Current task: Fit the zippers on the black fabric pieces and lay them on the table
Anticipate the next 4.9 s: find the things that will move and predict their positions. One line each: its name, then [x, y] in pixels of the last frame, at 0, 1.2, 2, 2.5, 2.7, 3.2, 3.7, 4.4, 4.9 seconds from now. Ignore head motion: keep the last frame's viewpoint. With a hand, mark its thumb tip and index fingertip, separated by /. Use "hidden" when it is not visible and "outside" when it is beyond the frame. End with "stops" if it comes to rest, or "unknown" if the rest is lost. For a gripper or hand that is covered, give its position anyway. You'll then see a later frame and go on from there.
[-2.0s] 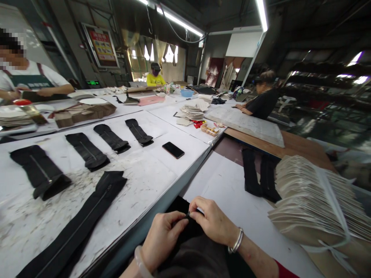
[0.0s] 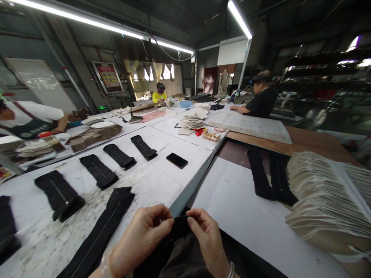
black zippered fabric piece: [180, 230] [178, 222] [196, 242] [189, 246] [185, 242] [184, 243] [178, 242] [183, 246] [182, 249]
left hand: [174, 219]/[171, 229] [164, 209]/[165, 192] [183, 221]/[182, 224] [182, 225]/[191, 217] [178, 225]/[189, 210] [177, 228]/[179, 224] [182, 230]/[176, 230] [183, 233]/[185, 232] [180, 237]/[180, 239]
right hand: [187, 216]/[187, 216] [191, 231]/[194, 240] [204, 253]/[201, 254] [184, 229]/[191, 246] [185, 228]/[191, 245] [186, 231]/[187, 246] [185, 239]/[175, 232] [190, 227]/[185, 230] [182, 233]/[182, 232]

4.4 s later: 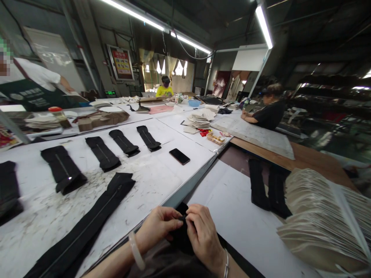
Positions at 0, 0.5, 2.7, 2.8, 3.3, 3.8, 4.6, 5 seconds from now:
black zippered fabric piece: [182, 236] [181, 238] [177, 264] [183, 262] [191, 251] [194, 249] [197, 239] [198, 239]
left hand: [183, 223]/[184, 223] [181, 226]/[179, 228] outside/[172, 253] [180, 274]/[186, 248] [187, 245]/[183, 251] [190, 240]/[181, 264] [198, 227]/[196, 231] [197, 226]/[199, 224]
right hand: [191, 219]/[185, 221] [182, 223]/[182, 222] [189, 254]/[192, 246] [185, 256]/[188, 247] [198, 227]/[198, 229] [197, 226]/[201, 229] [210, 221]/[199, 220] [204, 218]/[202, 224]

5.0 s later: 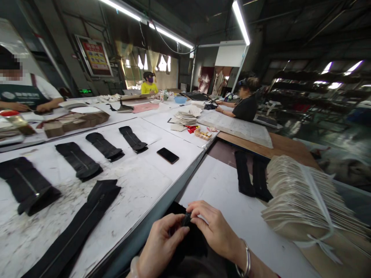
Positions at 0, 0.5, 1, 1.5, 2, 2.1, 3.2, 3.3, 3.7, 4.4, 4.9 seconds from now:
black zippered fabric piece: [189, 239] [189, 239] [190, 239] [176, 225] [179, 227] [179, 226] [172, 226] [171, 226] [171, 229] [173, 211] [179, 228]
left hand: [187, 226]/[190, 224] [186, 224]/[191, 228] [189, 228]/[188, 237] [180, 208]/[176, 212] [181, 210]/[174, 219] [180, 210]/[175, 219] [174, 206]/[174, 208] [173, 206]/[173, 209] [175, 211]/[174, 213] [162, 199]/[167, 184] [172, 203]/[171, 205]
right hand: [194, 217]/[192, 224] [191, 217]/[191, 220] [190, 220]/[192, 220] [182, 220]/[185, 216] [188, 211]/[186, 217] [187, 211]/[186, 216] [184, 212]/[184, 216] [184, 210]/[183, 215] [183, 209]/[186, 210] [179, 216]/[182, 226] [189, 235]/[194, 244]

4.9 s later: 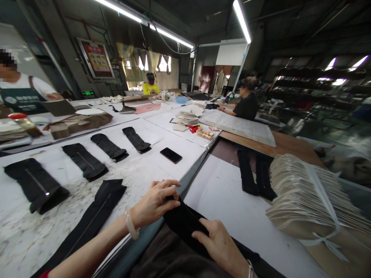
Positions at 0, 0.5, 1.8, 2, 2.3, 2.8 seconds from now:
black zippered fabric piece: [185, 225] [184, 237] [178, 234] [176, 233] [174, 237] [178, 235]
left hand: [178, 201]/[177, 203] [183, 209]/[181, 214] [177, 212]/[177, 210] [177, 212]/[177, 210] [180, 214]/[178, 212] [182, 213]/[175, 216]
right hand: [195, 232]/[201, 241] [190, 233]/[196, 245] [184, 219]/[181, 227] [188, 218]/[186, 206] [185, 225]/[175, 216] [191, 217]/[180, 209]

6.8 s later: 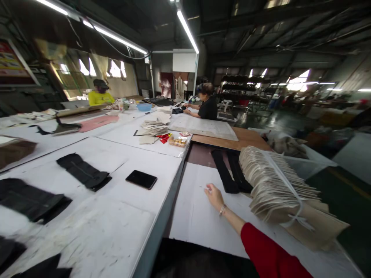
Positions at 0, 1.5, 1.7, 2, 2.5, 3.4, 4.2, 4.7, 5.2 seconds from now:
black zippered fabric piece: [224, 171] [218, 171] [210, 200] [186, 248] outside outside outside outside outside
right hand: [204, 189]/[205, 187] [217, 172]/[215, 174] [207, 199]/[205, 200] outside/[170, 272] [213, 244]/[204, 215] outside outside outside outside

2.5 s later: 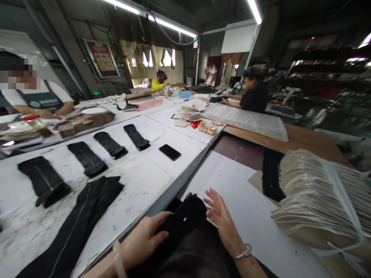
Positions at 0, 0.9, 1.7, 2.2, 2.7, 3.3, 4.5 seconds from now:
black zippered fabric piece: [177, 225] [147, 253] [143, 241] [144, 238] [145, 236] [146, 238] [142, 239]
left hand: [166, 234]/[178, 218] [138, 270]/[152, 246] [151, 236]/[155, 237] [156, 231]/[157, 236] [156, 229]/[158, 233] [156, 232]/[161, 228] [149, 222]/[149, 230]
right hand: [209, 209]/[210, 190] [165, 225]/[167, 227] [163, 222]/[157, 226] [165, 220]/[155, 222] [162, 223]/[156, 220] [164, 220]/[158, 226] [157, 227]/[158, 219]

